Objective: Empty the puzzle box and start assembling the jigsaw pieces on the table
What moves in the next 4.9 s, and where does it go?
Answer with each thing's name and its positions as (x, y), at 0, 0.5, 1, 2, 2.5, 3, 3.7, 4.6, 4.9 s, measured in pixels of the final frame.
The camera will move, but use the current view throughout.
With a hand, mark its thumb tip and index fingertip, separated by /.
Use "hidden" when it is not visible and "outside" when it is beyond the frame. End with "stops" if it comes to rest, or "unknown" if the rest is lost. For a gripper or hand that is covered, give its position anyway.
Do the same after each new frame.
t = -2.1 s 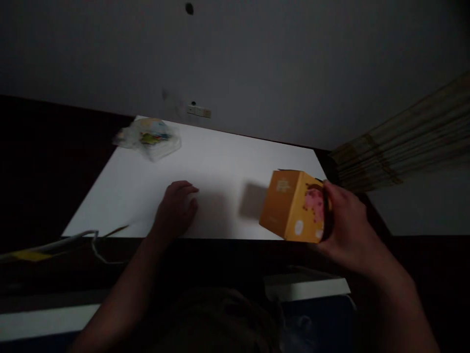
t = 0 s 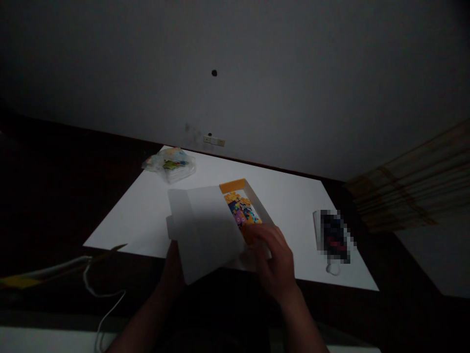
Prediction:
orange puzzle box: (239, 218) (237, 217) (228, 215) (233, 208) (203, 214) (168, 215) (163, 202) (153, 197) (156, 201)
pile of jigsaw pieces: (242, 210) (242, 216) hidden hidden (252, 213) (252, 213) (252, 213) (245, 207) (246, 206)
right hand: (254, 247)/(245, 233) (256, 247)/(254, 243) (244, 240)/(242, 236) (222, 247)/(222, 226) (203, 254)/(194, 242) (168, 269)/(160, 248) (244, 270)/(228, 257) (241, 243)/(231, 236) (245, 239)/(239, 233)

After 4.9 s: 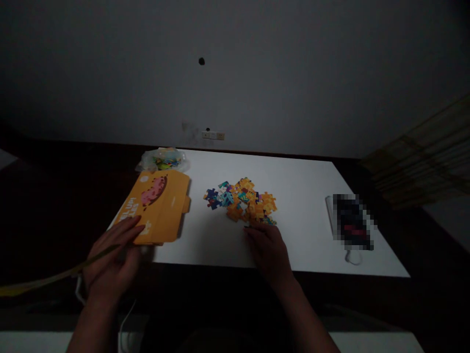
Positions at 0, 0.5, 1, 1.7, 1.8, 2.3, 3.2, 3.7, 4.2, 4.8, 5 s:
pile of jigsaw pieces: (245, 202) (245, 200) (246, 196) (246, 196) (246, 196) (246, 196) (246, 196) (254, 194) (259, 192) (258, 198) (258, 197)
navy and red jigsaw piece: hidden hidden (256, 224) (252, 227) (252, 227) (251, 228) (258, 219) (263, 212) hidden hidden hidden
dark teal jigsaw piece: hidden hidden (237, 220) (234, 225) (238, 227) (238, 231) (232, 223) (245, 220) hidden hidden hidden
left hand: (139, 244)/(145, 230) (232, 235)/(243, 214) (231, 227)/(240, 219) (225, 226)/(238, 219) (229, 232)/(240, 222) (237, 239)/(243, 221) (234, 224)/(231, 200) (244, 208)/(243, 189) (270, 199)/(262, 181) (239, 185)/(244, 179) (248, 201)/(245, 184)
right hand: (251, 235)/(243, 230) (260, 217)/(255, 216) (258, 230)/(248, 227) (258, 230)/(251, 218) (255, 230)/(249, 219) (252, 230)/(247, 218) (261, 219)/(257, 209) (267, 216)/(265, 203) (263, 217)/(261, 204) (271, 216)/(267, 210) (262, 218)/(267, 202)

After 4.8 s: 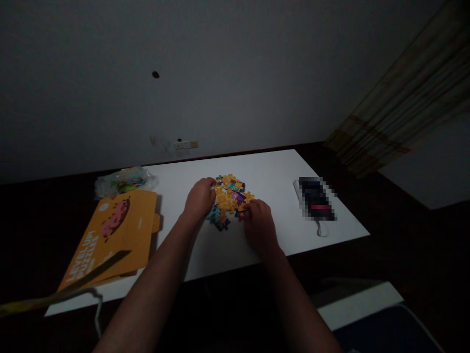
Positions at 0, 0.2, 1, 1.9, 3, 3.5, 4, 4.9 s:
orange and brown jigsaw piece: hidden hidden (212, 198) (214, 188) (229, 208) (216, 203) (209, 227) (195, 240)
reddish brown jigsaw piece: hidden hidden hidden hidden (240, 224) (230, 225) (229, 228) (227, 226)
left hand: (212, 191)/(216, 184) (224, 204)/(218, 188) (211, 202)/(213, 191) (214, 192)/(211, 196) (223, 200)/(222, 211) (219, 202)/(214, 207) (212, 227)/(209, 216) (197, 258)/(204, 244)
right hand: (247, 213)/(242, 208) (239, 217)/(241, 201) (229, 233)/(224, 219) (233, 223)/(223, 216) (245, 220)/(238, 225) (235, 222)/(230, 225) (233, 228)/(230, 220) (231, 229)/(226, 221)

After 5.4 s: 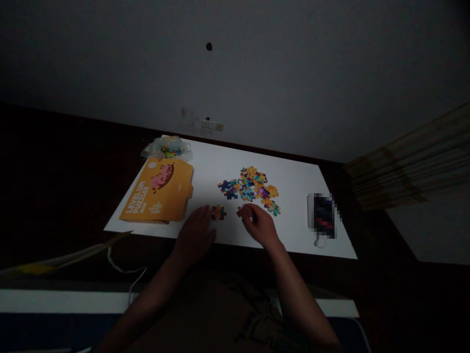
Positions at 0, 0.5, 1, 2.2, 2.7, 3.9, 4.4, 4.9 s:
reddish brown jigsaw piece: (242, 211) (243, 212) (226, 225) (213, 214) stops
left hand: (211, 229)/(218, 208) (213, 219)/(215, 209) (214, 219)/(217, 210) (209, 214)/(216, 210) (210, 207)/(209, 205) (218, 234)/(221, 216) (206, 234)/(210, 217) (203, 240)/(211, 225)
right hand: (246, 215)/(243, 208) (247, 215)/(242, 209) (227, 223)/(223, 221) (230, 223)/(226, 216) (226, 227)/(219, 214) (227, 226)/(219, 215) (236, 223)/(230, 216) (238, 219)/(232, 210)

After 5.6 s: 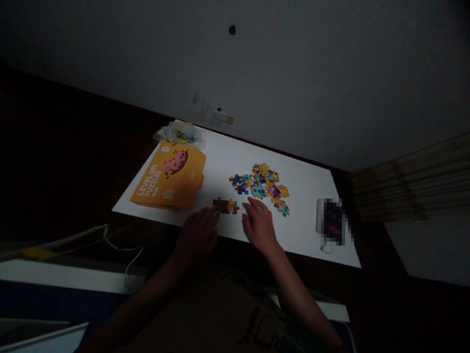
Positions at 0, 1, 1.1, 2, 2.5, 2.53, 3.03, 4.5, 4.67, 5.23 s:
dark blue jigsaw piece: (236, 180) (236, 180) (236, 180) (232, 194) (229, 192) (229, 192) (230, 191) (217, 188) stops
left hand: (213, 230)/(221, 219) (220, 223)/(231, 211) stops
right hand: (246, 215)/(242, 205) (246, 211)/(241, 203) (246, 203)/(240, 197) (232, 189)/(232, 189) (234, 193)/(233, 191) (234, 193)/(233, 191) (234, 193)/(235, 185) (223, 192)/(214, 181) stops

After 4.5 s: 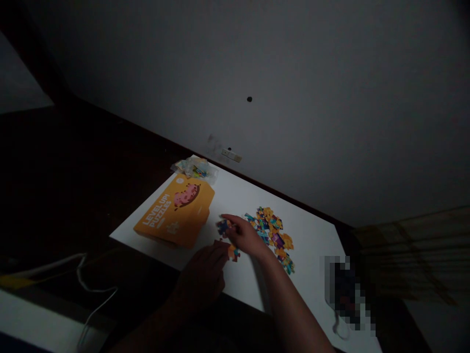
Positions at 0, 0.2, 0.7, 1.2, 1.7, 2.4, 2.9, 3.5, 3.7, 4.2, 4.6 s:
dark blue jigsaw piece: (222, 227) (222, 228) (223, 230) (236, 230) (232, 225) stops
blue and purple jigsaw piece: (248, 229) (248, 229) (248, 229) (248, 229) (248, 229) (248, 229) (248, 229) (248, 228) (250, 234) (243, 268) (241, 268)
white and teal jigsaw piece: hidden hidden hidden hidden (253, 218) (249, 215) (266, 221) hidden hidden hidden hidden
right hand: (227, 232)/(220, 218) (224, 228)/(219, 222) (226, 229)/(221, 219) (240, 231)/(231, 224) (240, 224)/(234, 223) (249, 220)/(249, 209) (269, 224)/(266, 218) (247, 234)/(244, 219) (251, 238)/(245, 224) (243, 264)/(243, 259) (252, 262)/(244, 261)

